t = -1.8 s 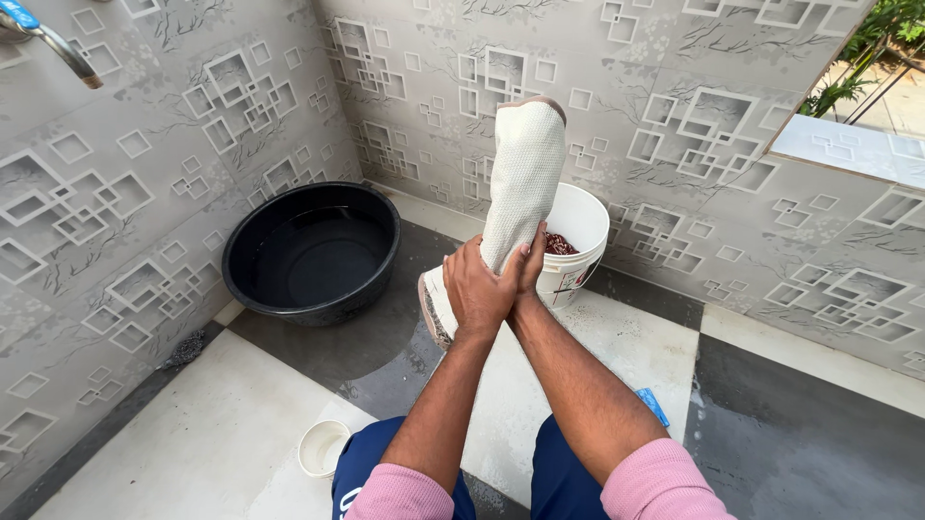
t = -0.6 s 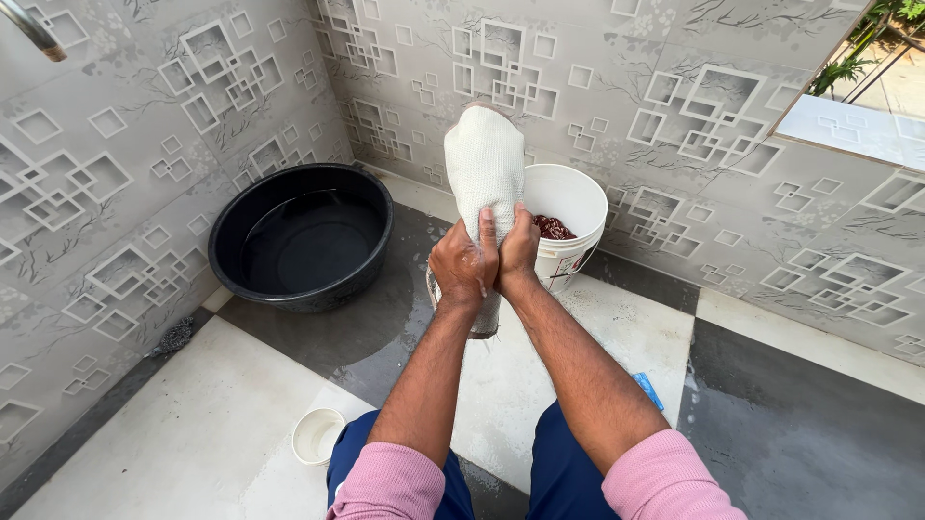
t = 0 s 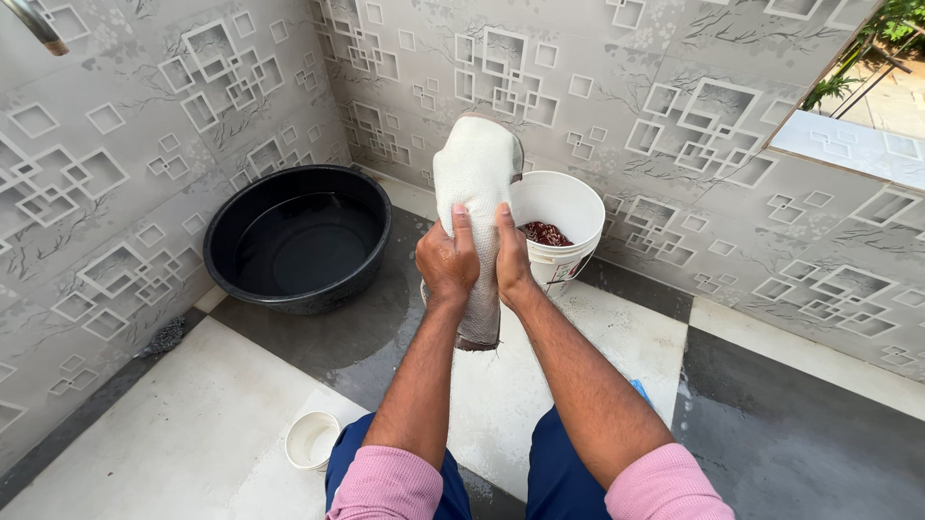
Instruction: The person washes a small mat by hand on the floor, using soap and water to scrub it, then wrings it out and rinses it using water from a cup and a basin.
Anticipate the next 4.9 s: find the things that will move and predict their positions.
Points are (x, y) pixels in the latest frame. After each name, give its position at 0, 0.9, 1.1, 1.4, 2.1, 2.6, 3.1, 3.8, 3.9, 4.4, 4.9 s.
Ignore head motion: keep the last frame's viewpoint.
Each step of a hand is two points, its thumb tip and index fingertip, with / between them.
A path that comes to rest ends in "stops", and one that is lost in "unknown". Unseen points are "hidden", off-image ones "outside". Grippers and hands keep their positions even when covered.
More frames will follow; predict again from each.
small shaggy grey mat with white backing: (476, 224) (474, 222) (465, 235) (456, 261) (459, 263) (470, 255) (469, 235) (472, 224) (473, 225) (474, 223) (466, 213)
left hand: (458, 209)/(465, 227) (476, 242)/(449, 246) (460, 243)/(446, 261) (462, 248)/(448, 267) (464, 254)/(448, 271) (471, 251)/(457, 268) (463, 230)/(455, 249) (472, 215)/(460, 237) (486, 220)/(466, 228) (504, 235)/(460, 223) (491, 217)/(453, 207)
right hand: (509, 209)/(479, 214) (490, 224)/(480, 218) (471, 238)/(460, 236) (482, 237)/(450, 260) (488, 239)/(460, 259) (488, 243)/(477, 269) (493, 226)/(484, 253) (510, 220)/(465, 217) (517, 219)/(472, 214) (535, 219)/(481, 209) (503, 218)/(438, 235)

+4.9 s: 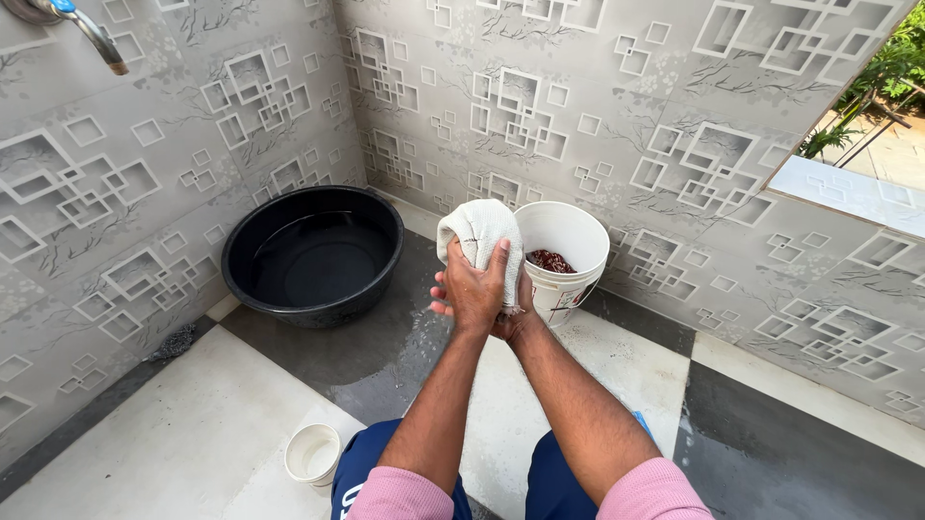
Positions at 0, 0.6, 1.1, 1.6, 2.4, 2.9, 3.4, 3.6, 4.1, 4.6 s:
small shaggy grey mat with white backing: (481, 238) (469, 234) (473, 250) (470, 242) (469, 251) (464, 289) (473, 306) (482, 310) (488, 319) (489, 323)
left hand: (505, 243)/(469, 232) (503, 250)/(467, 234) (510, 250)/(480, 249) (496, 247)/(476, 245) (480, 246)/(460, 238) (449, 254)/(442, 257) (458, 262)/(482, 277) (456, 269)/(484, 300) (503, 279)/(461, 253) (494, 266)/(473, 236)
right hand: (515, 245)/(454, 258) (532, 244)/(488, 244) (519, 247)/(485, 242) (515, 242)/(482, 237) (503, 245)/(484, 250) (511, 271)/(508, 253) (452, 325)/(469, 243) (454, 306)/(472, 274) (514, 237)/(514, 236) (533, 230)/(504, 231)

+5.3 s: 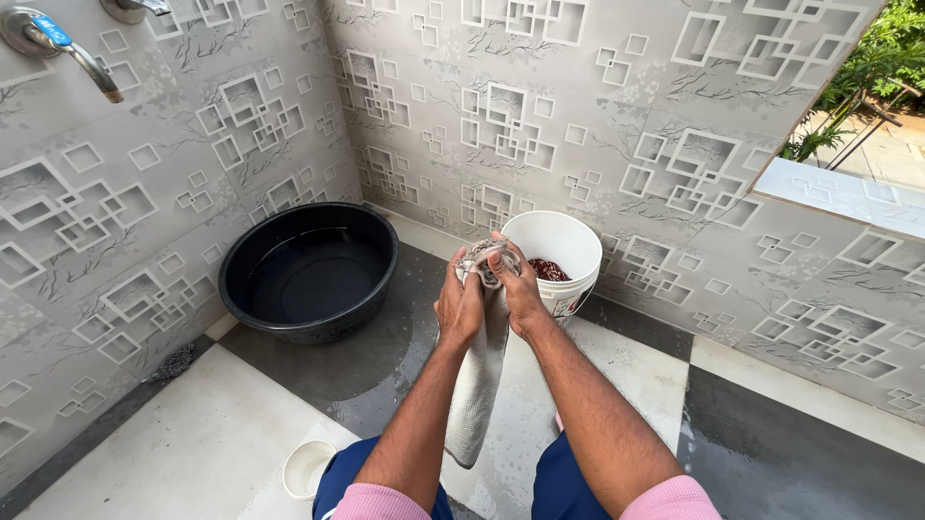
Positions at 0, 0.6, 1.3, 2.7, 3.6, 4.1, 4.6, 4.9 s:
small shaggy grey mat with white backing: (481, 347) (489, 346) (445, 338) (471, 356) (481, 346) (482, 321) (468, 343) (479, 328)
left hand: (472, 270)/(459, 252) (496, 275)/(472, 246) (507, 273)/(491, 270) (488, 261)/(485, 265) (507, 301)/(485, 260) (495, 272)/(445, 231) (429, 247)/(460, 241) (477, 275)/(453, 250)
right hand: (497, 254)/(494, 238) (513, 242)/(498, 254) (520, 249)/(484, 246) (494, 260)/(482, 273) (526, 239)/(485, 250) (510, 266)/(468, 257) (458, 296)/(456, 279) (476, 269)/(471, 260)

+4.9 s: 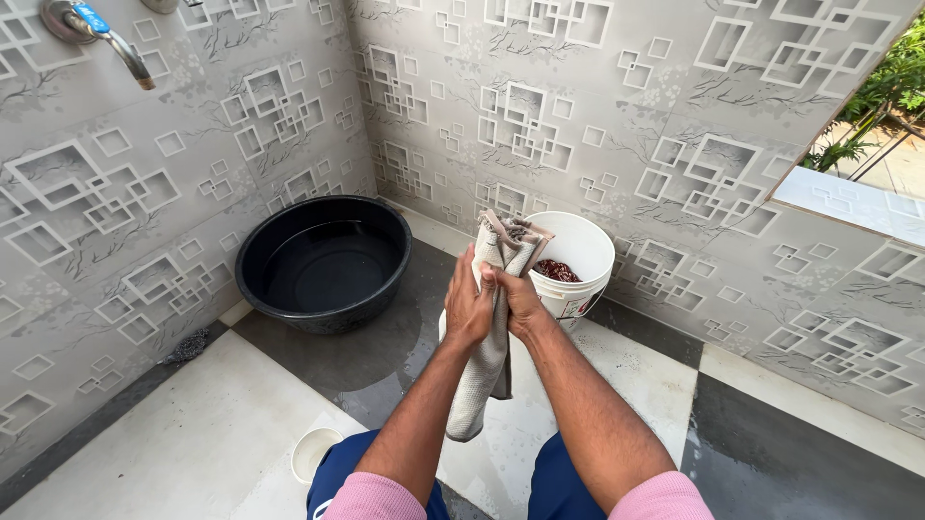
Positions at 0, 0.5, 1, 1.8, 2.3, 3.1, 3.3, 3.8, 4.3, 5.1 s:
small shaggy grey mat with white backing: (488, 325) (486, 326) (491, 326) (495, 312) (488, 307) (487, 319) (483, 317) (476, 325) (476, 340) (469, 366)
left hand: (490, 272)/(465, 247) (531, 286)/(458, 251) (496, 263)/(481, 280) (536, 292)/(486, 247) (499, 263)/(471, 252) (491, 262)/(483, 283) (481, 259)/(479, 278) (430, 260)/(442, 277) (486, 298)/(437, 294) (430, 351)/(407, 333)
right hand: (488, 267)/(483, 258) (486, 265)/(470, 264) (482, 275)/(482, 275) (520, 243)/(500, 245) (500, 260)/(490, 255) (524, 258)/(490, 280) (520, 255)/(486, 284) (468, 285)/(479, 281) (478, 288)/(500, 293) (494, 330)/(505, 320)

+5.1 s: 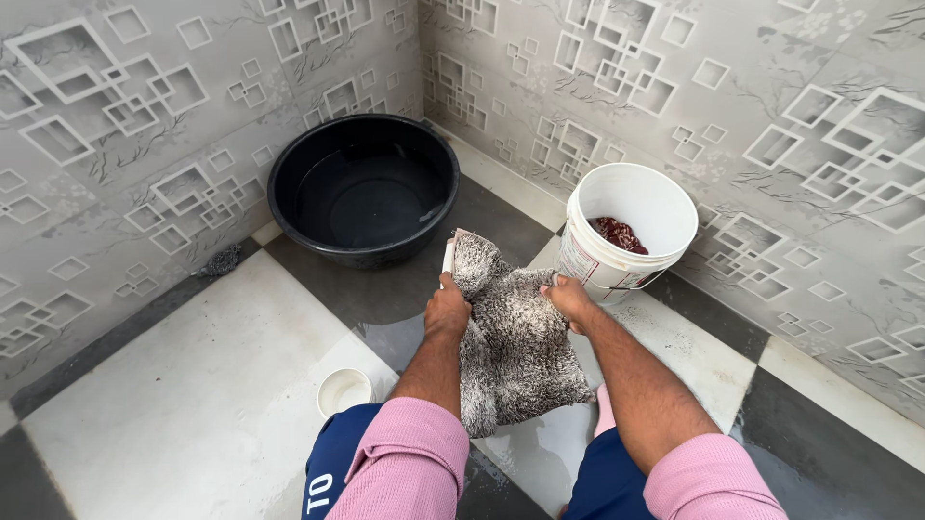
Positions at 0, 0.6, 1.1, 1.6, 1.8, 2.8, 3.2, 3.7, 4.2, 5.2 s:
small shaggy grey mat with white backing: (513, 335) (497, 359) (488, 340) stops
small white plastic cup: (344, 394) (344, 394) (344, 394) (338, 400) (330, 364) (384, 184) (396, 218) (375, 188) (464, 277) (435, 301)
left hand: (467, 305)/(444, 281) (422, 339)/(403, 315) (370, 406)/(377, 419) (358, 415)/(340, 432) (347, 382)/(331, 393) (347, 214)/(363, 217) (357, 224)/(374, 229) (369, 196)/(362, 204) (462, 269)/(459, 274) (441, 301)/(423, 296)
right hand: (539, 289)/(551, 279) (569, 345)/(575, 325) (424, 354)/(423, 351) (364, 386)/(368, 380) (361, 353)/(366, 348) (390, 205)/(403, 197) (399, 242)/(399, 233) (411, 202)/(410, 205) (513, 262)/(503, 270) (469, 301)/(462, 307)

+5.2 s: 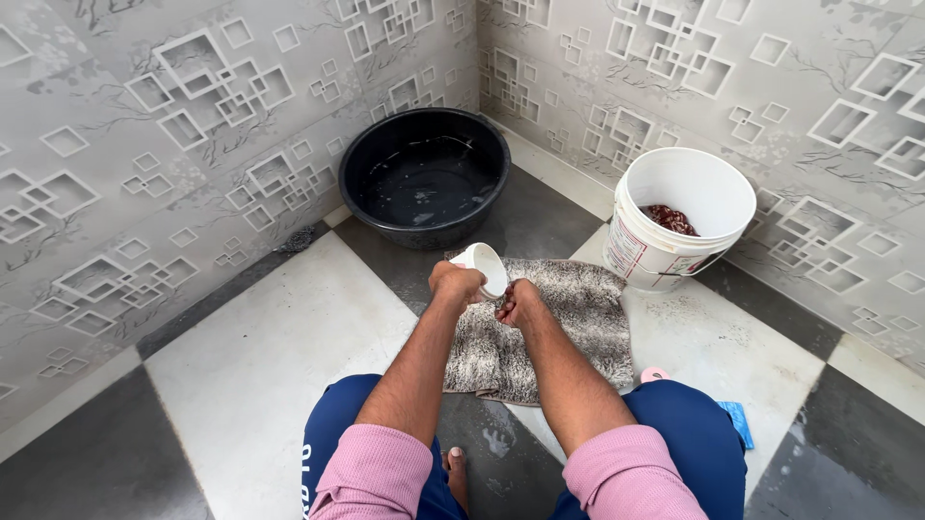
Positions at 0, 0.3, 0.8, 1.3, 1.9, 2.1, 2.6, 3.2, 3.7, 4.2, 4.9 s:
small white plastic cup: (478, 273) (446, 270) (488, 269) (540, 255) (449, 236) (461, 216) (445, 172) (457, 194) (434, 195) (481, 231) (555, 303)
left hand: (484, 278)/(468, 274) (468, 284)/(448, 273) (507, 290)/(488, 272) (556, 283)/(548, 267) (451, 252)/(431, 245) (452, 229)/(443, 225) (390, 204)/(410, 205) (390, 208)/(406, 212) (409, 199)/(408, 200) (473, 240)/(470, 236) (553, 316)/(539, 304)
right hand: (512, 283)/(504, 289) (491, 282)/(473, 284) (523, 271)/(507, 263) (593, 274)/(580, 266) (487, 233)/(451, 245) (483, 222)/(464, 227) (443, 180)/(483, 165) (451, 213)/(451, 181) (446, 183)/(447, 195) (496, 229)/(491, 240) (599, 309)/(577, 289)

